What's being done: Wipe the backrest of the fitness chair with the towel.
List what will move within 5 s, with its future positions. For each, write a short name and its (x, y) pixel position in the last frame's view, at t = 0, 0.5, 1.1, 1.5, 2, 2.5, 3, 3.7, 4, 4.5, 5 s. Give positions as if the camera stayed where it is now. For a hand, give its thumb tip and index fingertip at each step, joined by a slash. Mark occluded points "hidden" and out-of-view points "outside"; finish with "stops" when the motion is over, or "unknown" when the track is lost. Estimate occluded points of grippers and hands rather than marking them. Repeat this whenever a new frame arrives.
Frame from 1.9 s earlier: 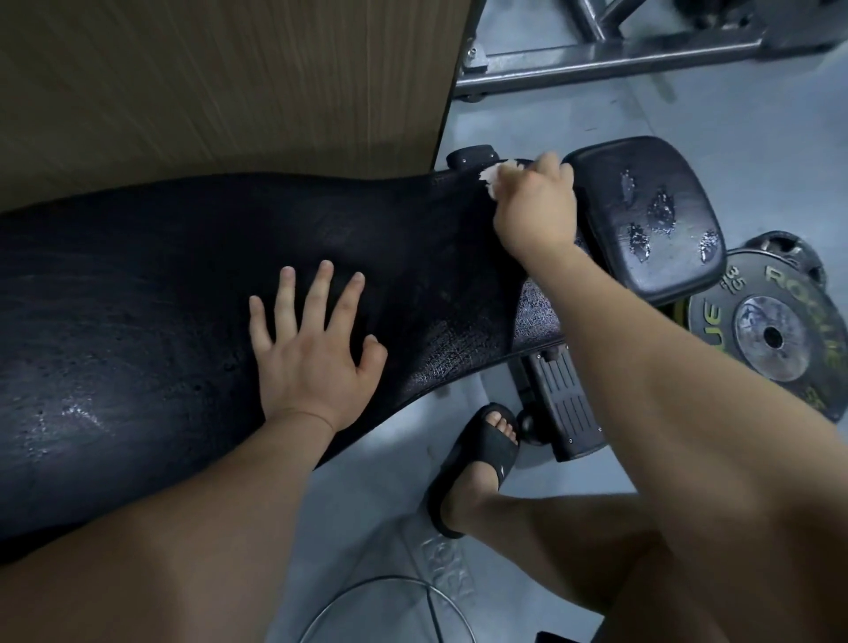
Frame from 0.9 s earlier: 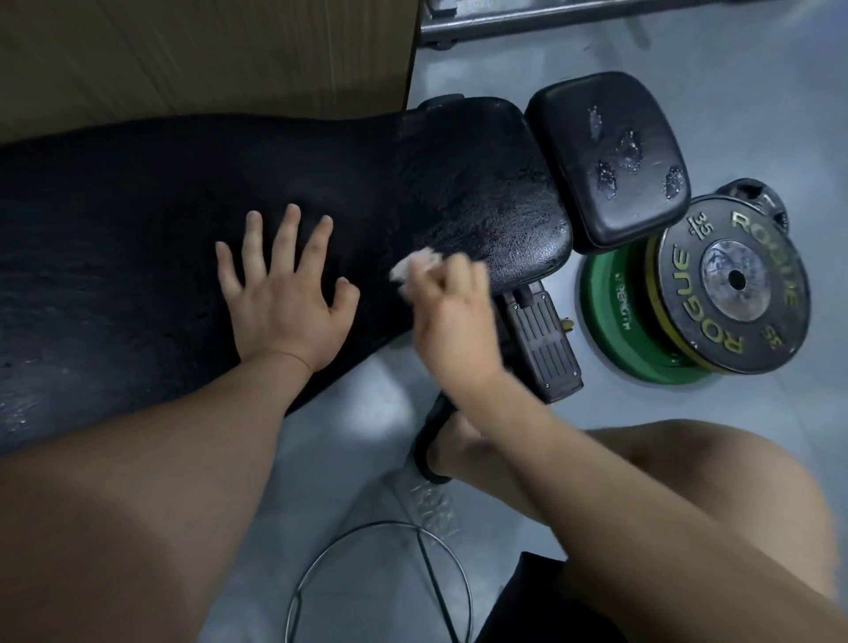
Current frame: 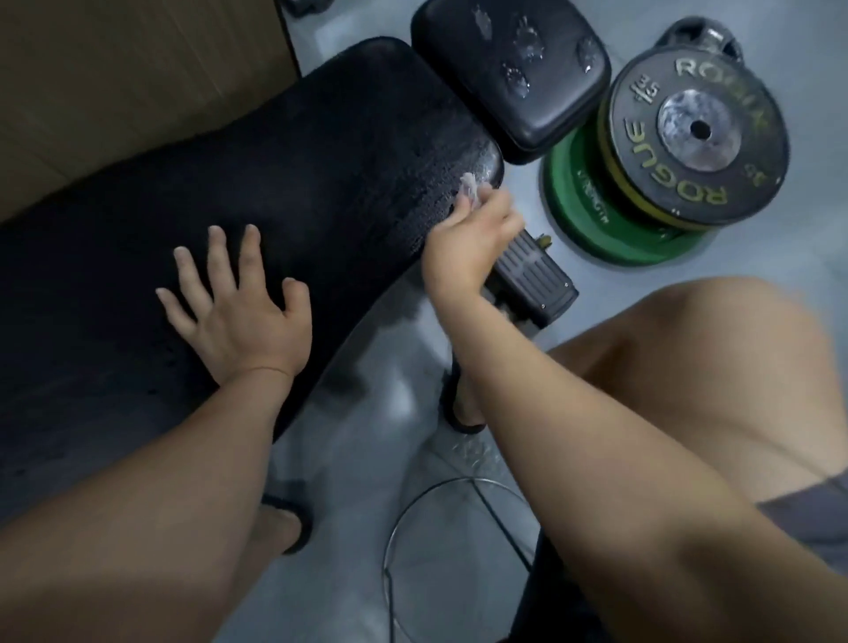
small white towel: (469, 188) (425, 250) (349, 347) (372, 307) (394, 267) (485, 189) (492, 133) (463, 117) (435, 85) (418, 65) (392, 46)
right hand: (461, 202)/(473, 195) (422, 247)/(423, 258) (359, 343)/(346, 341) (372, 306)/(363, 295) (383, 273)/(391, 259) (480, 202)/(480, 191) (503, 134)/(488, 131) (477, 133)/(480, 123) (453, 103)/(451, 102) (428, 89)/(425, 87) (404, 61)/(402, 51)

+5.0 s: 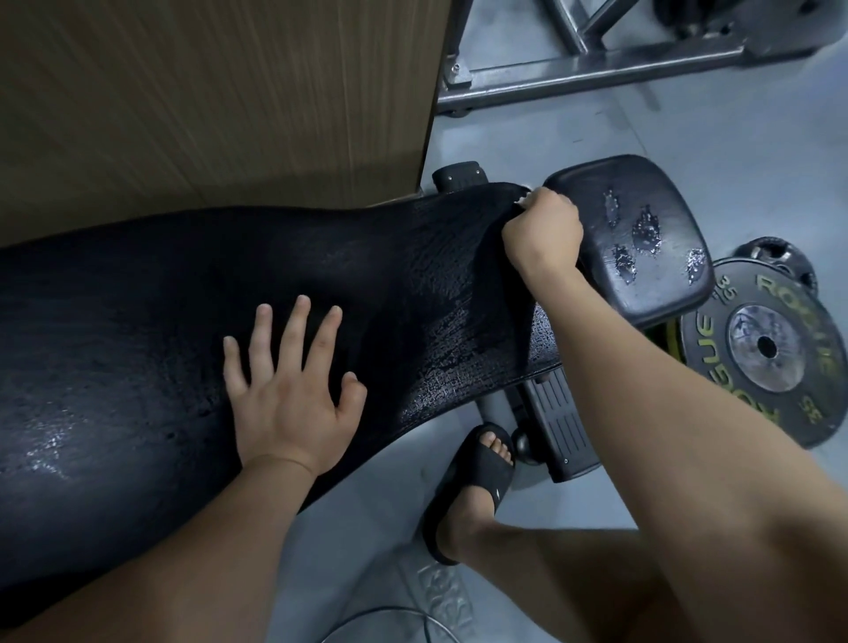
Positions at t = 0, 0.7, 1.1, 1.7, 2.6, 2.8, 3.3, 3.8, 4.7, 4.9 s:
small white towel: (525, 200) (479, 182) (394, 207) (440, 200) (508, 191) (446, 272) (505, 270) (510, 327) (452, 370) (465, 363)
left hand: (345, 373)/(326, 310) (344, 373)/(326, 310) (343, 373)/(326, 309) (343, 375)/(327, 308) (346, 371)/(329, 309) (345, 371)/(327, 309) (346, 373)/(329, 310) (348, 374)/(335, 313) (361, 470)/(378, 384) (358, 466)/(377, 379)
right hand: (532, 218)/(530, 205) (499, 185)/(479, 185) (410, 204)/(391, 206) (347, 203)/(347, 211) (538, 231)/(511, 205) (480, 314)/(434, 294) (539, 304)/(505, 280) (542, 366)/(498, 339) (469, 416)/(465, 378) (482, 408)/(478, 374)

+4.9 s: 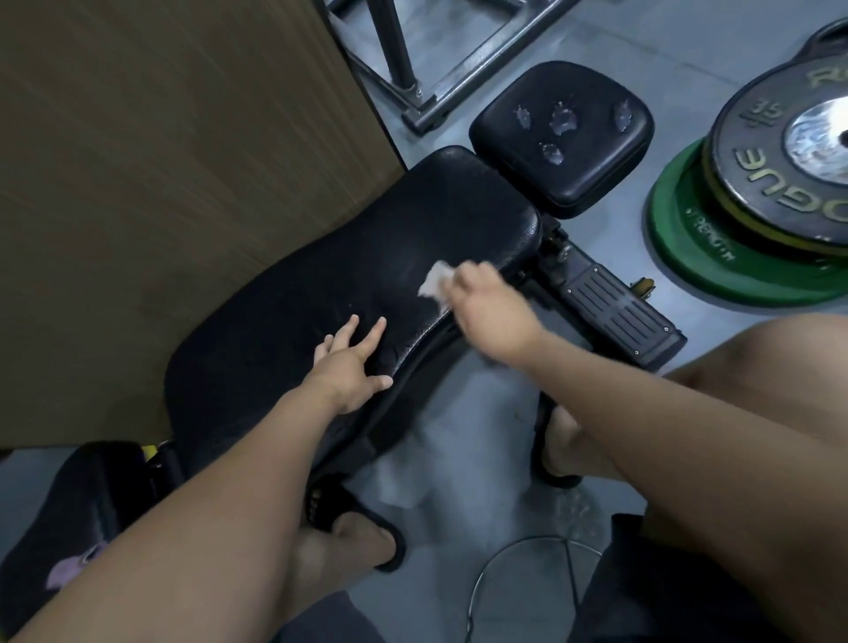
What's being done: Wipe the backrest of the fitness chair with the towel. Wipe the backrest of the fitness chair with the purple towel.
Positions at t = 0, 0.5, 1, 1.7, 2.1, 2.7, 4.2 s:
small white towel: (436, 281) (441, 329) (381, 325) (316, 324) (282, 387) (382, 322) (531, 179)
left hand: (389, 377)/(382, 317) (388, 378)/(382, 311) (347, 406)/(315, 352) (332, 428)/(309, 362) (329, 429)/(272, 386) (321, 377)/(304, 345) (311, 396)/(298, 359)
right hand: (466, 309)/(451, 285) (443, 328)/(444, 327) (415, 339)/(396, 319) (365, 323)/(352, 317) (328, 375)/(312, 371) (436, 322)/(412, 315) (364, 317)/(364, 301)

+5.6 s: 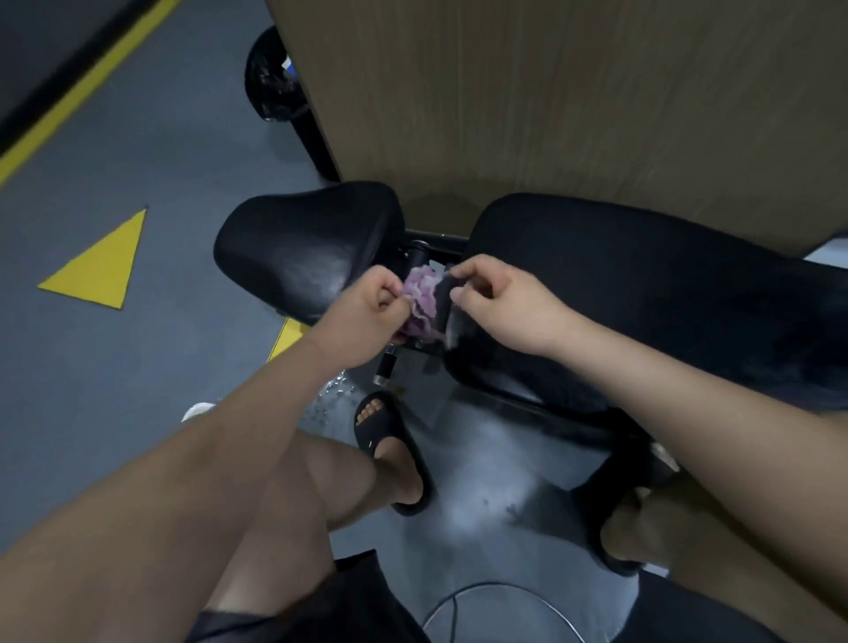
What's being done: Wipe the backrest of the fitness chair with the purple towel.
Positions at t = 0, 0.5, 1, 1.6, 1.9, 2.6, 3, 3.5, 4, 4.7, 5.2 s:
small purple towel: (421, 300) (503, 321) (514, 328) (502, 320) (499, 319) (477, 341) (489, 348) (494, 343) (497, 307) (487, 336) (487, 327)
left hand: (408, 297)/(401, 299) (500, 284)/(504, 289) (502, 306)/(513, 314) (493, 321)/(503, 310) (488, 317)/(501, 298) (466, 329)/(458, 311) (474, 335)/(474, 323) (482, 359)/(502, 335) (476, 319)/(487, 296) (466, 343)/(479, 345) (497, 341)/(495, 330)
right hand: (454, 289)/(450, 273) (534, 275)/(535, 297) (545, 283)/(529, 304) (508, 311)/(502, 309) (517, 323)/(517, 303) (502, 336)/(509, 325) (512, 335)/(516, 332) (545, 336)/(549, 321) (545, 338)/(558, 306) (549, 330)/(557, 301) (565, 318)/(589, 281)

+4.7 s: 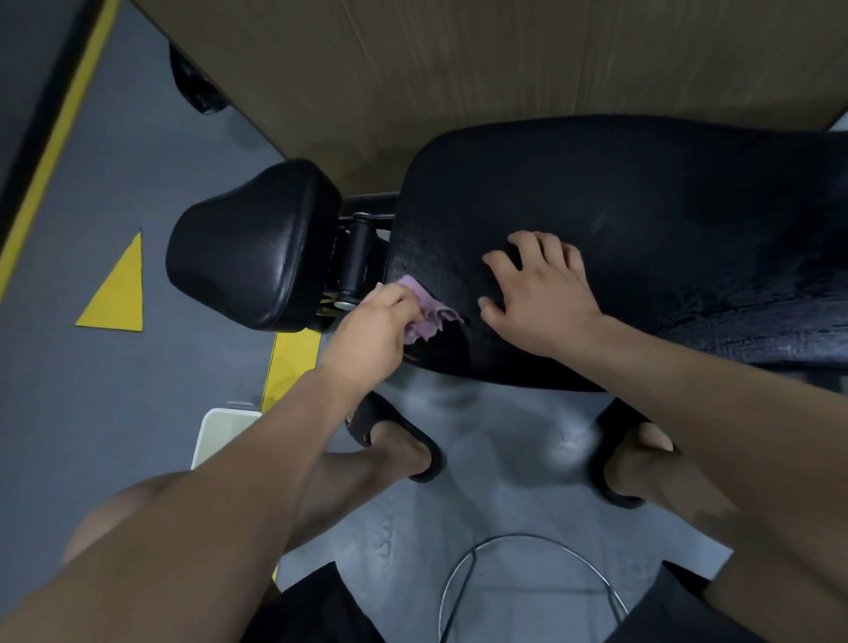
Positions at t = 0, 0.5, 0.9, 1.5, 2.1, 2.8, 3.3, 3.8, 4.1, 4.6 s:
small purple towel: (424, 310) (422, 300) (420, 302) (418, 288) (450, 216) (427, 199) (417, 191) (445, 138) (455, 166) (477, 136)
left hand: (395, 325)/(412, 323) (428, 316)/(429, 303) (442, 311)/(421, 294) (405, 318)/(425, 289) (437, 239)/(457, 208) (419, 227)/(430, 192) (413, 202)/(412, 175) (434, 147)/(443, 122) (437, 188)/(460, 160) (460, 152)/(482, 133)
right hand: (482, 294)/(493, 255) (499, 276)/(526, 225) (496, 276)/(525, 225) (498, 274)/(526, 223) stops

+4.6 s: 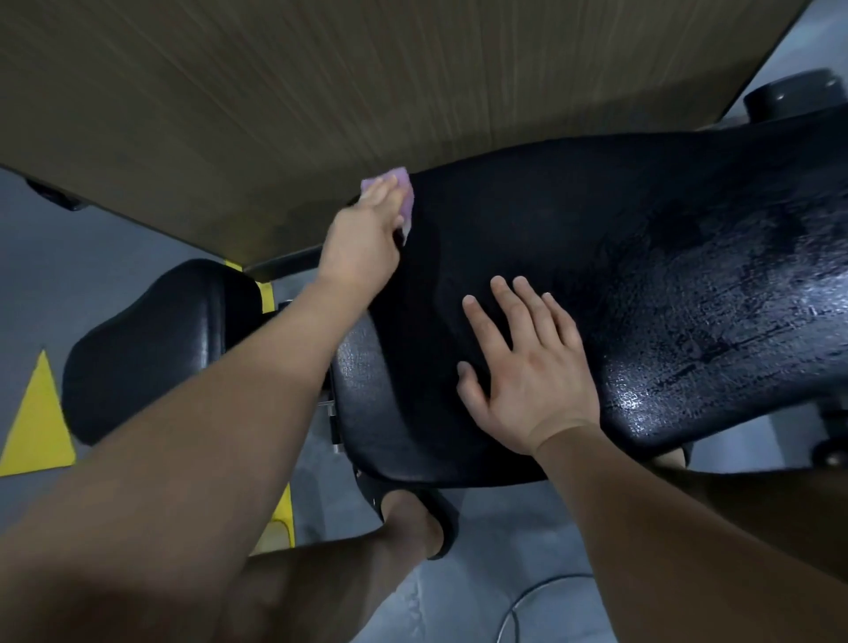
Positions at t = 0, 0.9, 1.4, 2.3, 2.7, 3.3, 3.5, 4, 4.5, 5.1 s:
small purple towel: (394, 196) (432, 280) (435, 233) (403, 383) (372, 414) (347, 318) (342, 359) (328, 331) (332, 374) (321, 366)
left hand: (379, 219)/(398, 190) (406, 317)/(441, 283) (422, 263)/(444, 222) (396, 424)/(410, 373) (380, 440)/(375, 401) (367, 330)/(347, 300) (367, 374)/(345, 346) (332, 328)/(354, 327) (335, 374)/(353, 378) (327, 369)/(337, 357)
right hand: (469, 360)/(480, 296) (472, 360)/(481, 296) (477, 354)/(485, 297) (488, 356)/(483, 306) stops

